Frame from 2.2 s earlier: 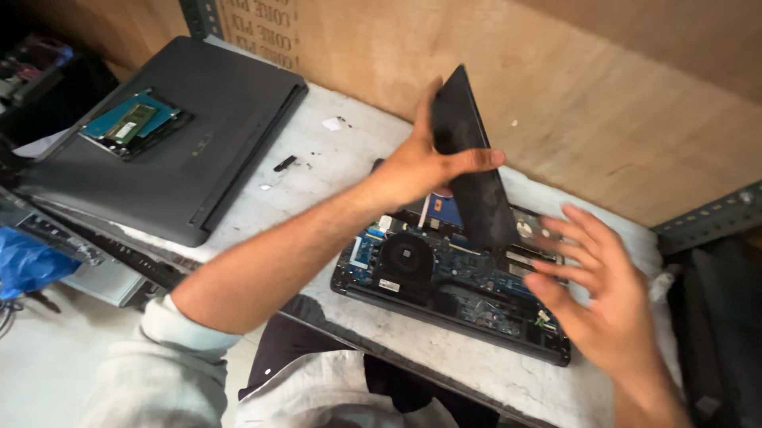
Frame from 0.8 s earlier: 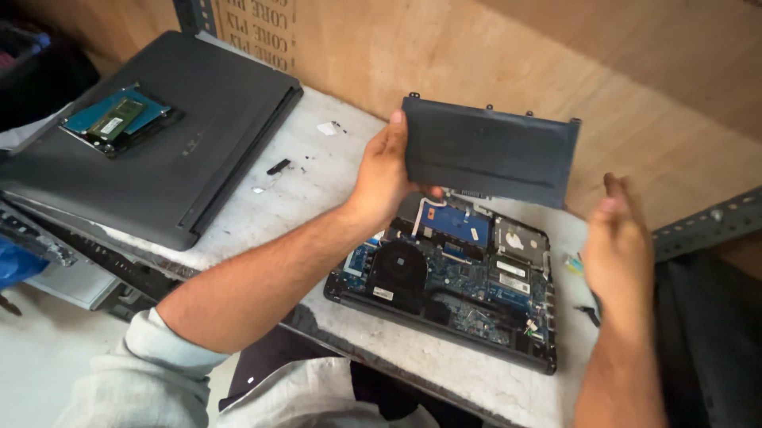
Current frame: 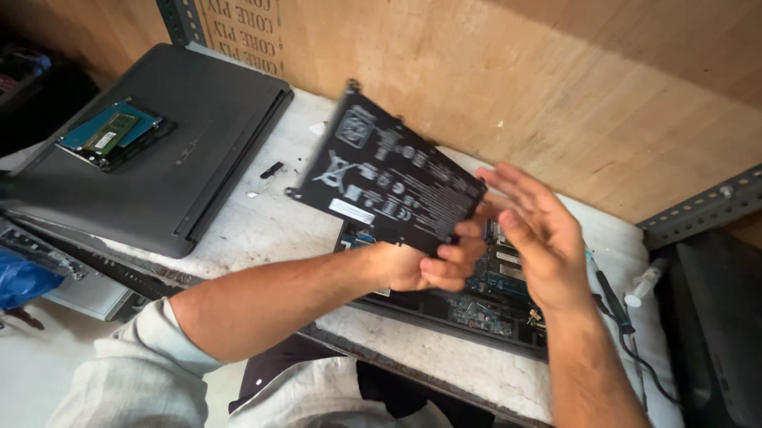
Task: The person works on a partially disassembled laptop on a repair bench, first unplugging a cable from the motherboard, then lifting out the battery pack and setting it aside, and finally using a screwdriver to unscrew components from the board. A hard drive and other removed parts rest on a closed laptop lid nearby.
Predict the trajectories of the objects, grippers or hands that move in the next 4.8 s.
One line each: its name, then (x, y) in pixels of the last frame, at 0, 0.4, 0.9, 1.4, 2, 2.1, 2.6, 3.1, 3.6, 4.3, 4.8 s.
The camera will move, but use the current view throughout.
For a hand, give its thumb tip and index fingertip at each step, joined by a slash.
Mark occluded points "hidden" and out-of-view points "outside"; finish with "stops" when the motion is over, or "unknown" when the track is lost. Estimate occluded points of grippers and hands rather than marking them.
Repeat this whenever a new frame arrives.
black laptop battery pack: (391, 176) (469, 235) (449, 170) (452, 182) (439, 181) (439, 179) (438, 183) (442, 193) (432, 206) stops
left hand: (467, 206)/(453, 233) (438, 156)/(480, 179) (402, 144)/(396, 118) (396, 120)/(388, 156) (387, 127)/(373, 161) (389, 130)/(372, 163) (392, 145)/(381, 152) (391, 179)/(385, 167) (370, 220)/(388, 180) (363, 229)/(385, 177) (367, 229)/(378, 176)
right hand: (508, 215)/(504, 173) (561, 197)/(563, 187) (502, 218)/(508, 179) (505, 201)/(502, 190) (494, 201)/(493, 189) (494, 200)/(494, 188) (489, 201)/(488, 187) (483, 211)/(484, 196) (472, 248)/(469, 216) (474, 265)/(468, 209) (470, 258)/(472, 200)

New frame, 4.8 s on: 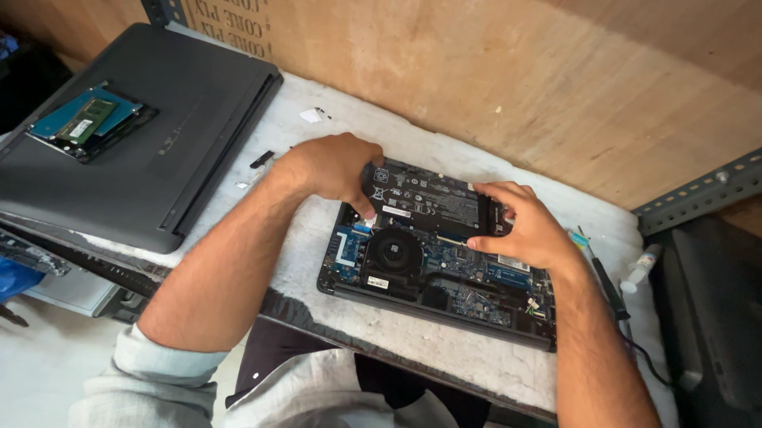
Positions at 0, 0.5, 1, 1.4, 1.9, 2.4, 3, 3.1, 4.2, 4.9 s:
left hand: (366, 219)/(376, 164) (368, 207)/(375, 160) (365, 213)/(370, 177) (370, 218)/(378, 180) (376, 218)/(380, 169) (375, 218)/(382, 167) (414, 224)/(421, 183) (416, 225)/(423, 181) (411, 224)/(420, 178) (434, 230)/(426, 177)
right hand: (471, 247)/(473, 188) (471, 244)/(473, 185) (468, 246)/(472, 186) (466, 247)/(470, 188) (470, 246)/(472, 185) (471, 246)/(470, 190) (481, 231)/(475, 193) (481, 230)/(474, 193) (446, 246)/(428, 227) (502, 244)/(473, 234)

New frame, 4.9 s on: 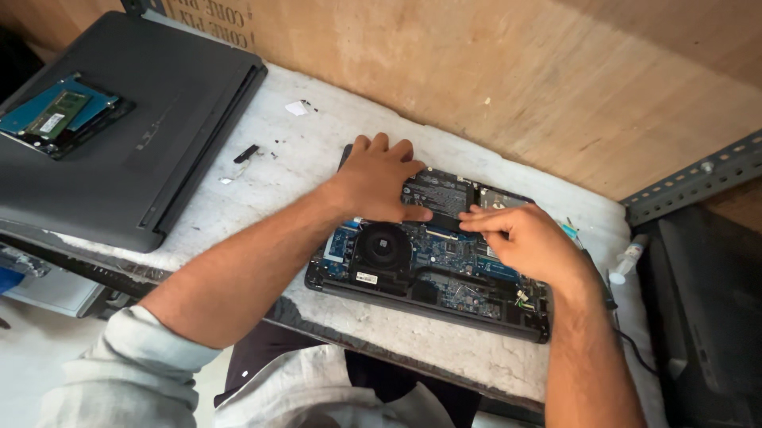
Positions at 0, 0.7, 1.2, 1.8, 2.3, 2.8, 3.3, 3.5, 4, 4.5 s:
dark green precision screwdriver: (599, 279) (599, 279) (599, 279) (599, 279) (599, 279) (599, 279) (599, 279) (601, 281) (584, 235) (602, 186)
left hand: (424, 223)/(416, 170) (426, 223)/(433, 170) (427, 222)/(435, 175) (429, 225)/(435, 179) (427, 212)/(428, 175) (434, 212)/(446, 183) (432, 219)/(447, 198) (437, 195)/(447, 168) (319, 88)/(320, 77) (278, 120)/(281, 117)
right hand: (492, 236)/(463, 226) (493, 214)/(481, 199) (483, 212)/(478, 172) (468, 226)/(464, 185) (467, 228)/(461, 190) (533, 195)/(533, 175) (599, 239)/(599, 238) (582, 259)/(591, 258) (597, 207)/(606, 209) (601, 181)/(599, 178)

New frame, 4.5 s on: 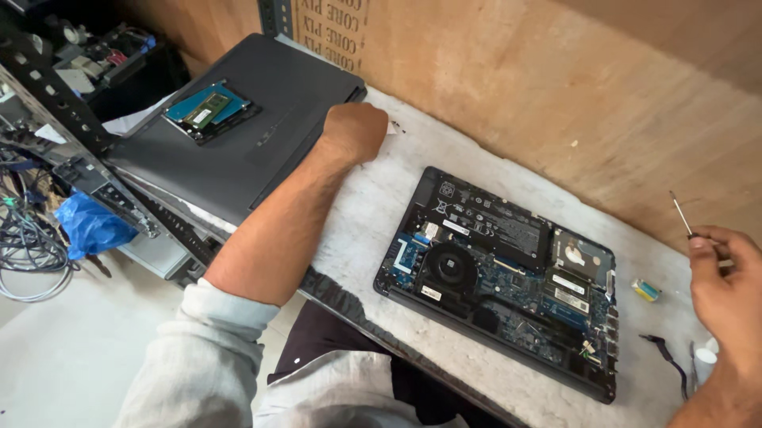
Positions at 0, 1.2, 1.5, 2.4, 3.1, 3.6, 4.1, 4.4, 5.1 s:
dark green precision screwdriver: (702, 247) (577, 224) (568, 221) (580, 218) (595, 220) (687, 234) (633, 252) (624, 250) (615, 240)
tiny screw: hidden hidden (492, 184) (505, 177) (518, 181) (578, 221) (537, 273) (538, 271) hidden
left hand: (367, 136)/(369, 134) (475, 190)/(477, 184) (481, 183)/(484, 182) (492, 176)/(498, 173) (491, 195)/(501, 144) (504, 278)/(527, 267) (508, 282)/(527, 272) stops
right hand: (697, 244)/(696, 240) (574, 239)/(577, 228) (569, 238)/(571, 226) (599, 229)/(585, 222) (609, 231)/(621, 212) (699, 240)/(741, 214) (616, 251)/(645, 214) (599, 252)/(625, 215) (576, 251)/(610, 207)

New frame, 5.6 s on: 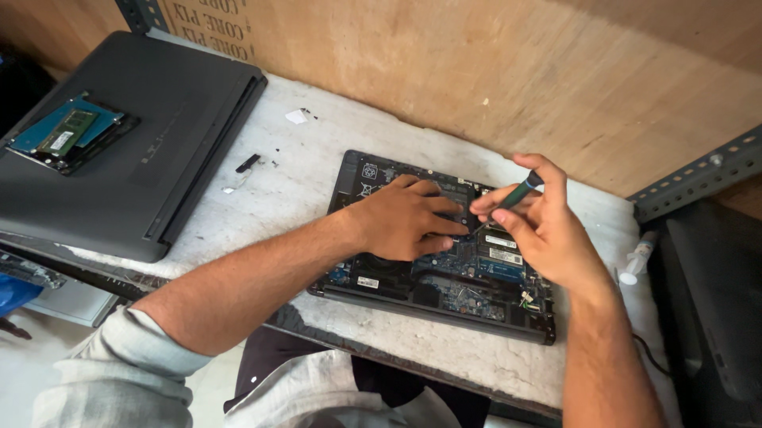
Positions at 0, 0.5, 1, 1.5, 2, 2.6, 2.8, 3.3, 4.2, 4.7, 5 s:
dark green precision screwdriver: (512, 199) (511, 194) (513, 196) (507, 199) (507, 198) (522, 193) (512, 201) (518, 199) (530, 194) (507, 137) (444, 89)
tiny screw: hidden hidden hidden hidden hidden hidden (428, 170) (435, 177) (437, 162) (423, 157) (386, 140)
left hand: (447, 250)/(463, 235) (447, 234)/(462, 218) (357, 105)/(356, 100) (299, 111)/(308, 109) (301, 132)/(297, 129) (385, 153)/(385, 153) (423, 175)/(419, 183) (429, 174)/(430, 182) (414, 143)/(429, 150) (360, 163)/(361, 152) (359, 164)/(360, 135)
right hand: (493, 210)/(517, 156) (489, 209)/(522, 158) (487, 210)/(527, 161) (493, 212)/(521, 161) (488, 207)/(517, 160) (492, 196)/(543, 164) (493, 201)/(552, 194) (502, 197)/(558, 207) (526, 192)/(580, 201) (507, 135)/(567, 97) (437, 91)/(466, 45)

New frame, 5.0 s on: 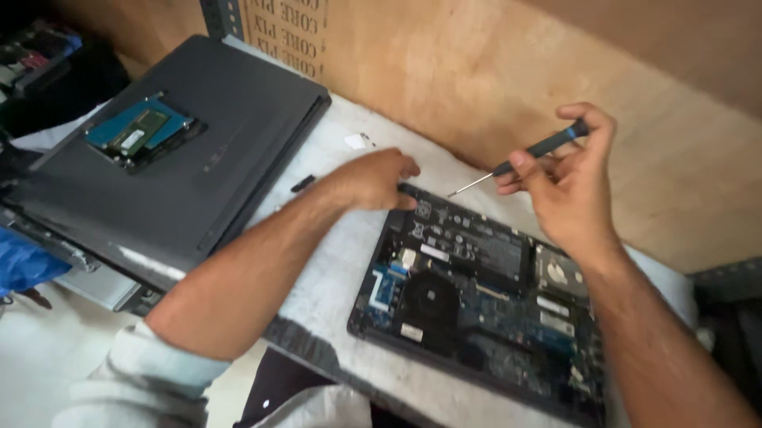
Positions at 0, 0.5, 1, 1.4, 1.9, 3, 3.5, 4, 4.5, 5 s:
dark green precision screwdriver: (526, 155) (497, 110) (470, 116) (465, 118) (462, 117) (455, 129) (447, 126) (450, 126) (454, 139) (438, 140)
tiny screw: (451, 195) (446, 156) (435, 152) (432, 148) (431, 145) hidden hidden hidden hidden hidden
left hand: (411, 208)/(416, 177) (414, 196)/(418, 172) (416, 191)/(422, 161) (416, 190)/(422, 162) (418, 189)/(424, 160) (416, 191)/(418, 166) (417, 188)/(421, 161) (415, 192)/(415, 167) (444, 162)/(428, 101) (427, 167)/(433, 124)
right hand: (518, 156)/(560, 114) (488, 119)/(518, 63) (463, 130)/(477, 80) (457, 133)/(472, 85) (455, 131)/(467, 86) (435, 144)/(459, 101) (441, 148)/(451, 102) (431, 143)/(452, 93) (439, 150)/(462, 111) (427, 159)/(440, 110)

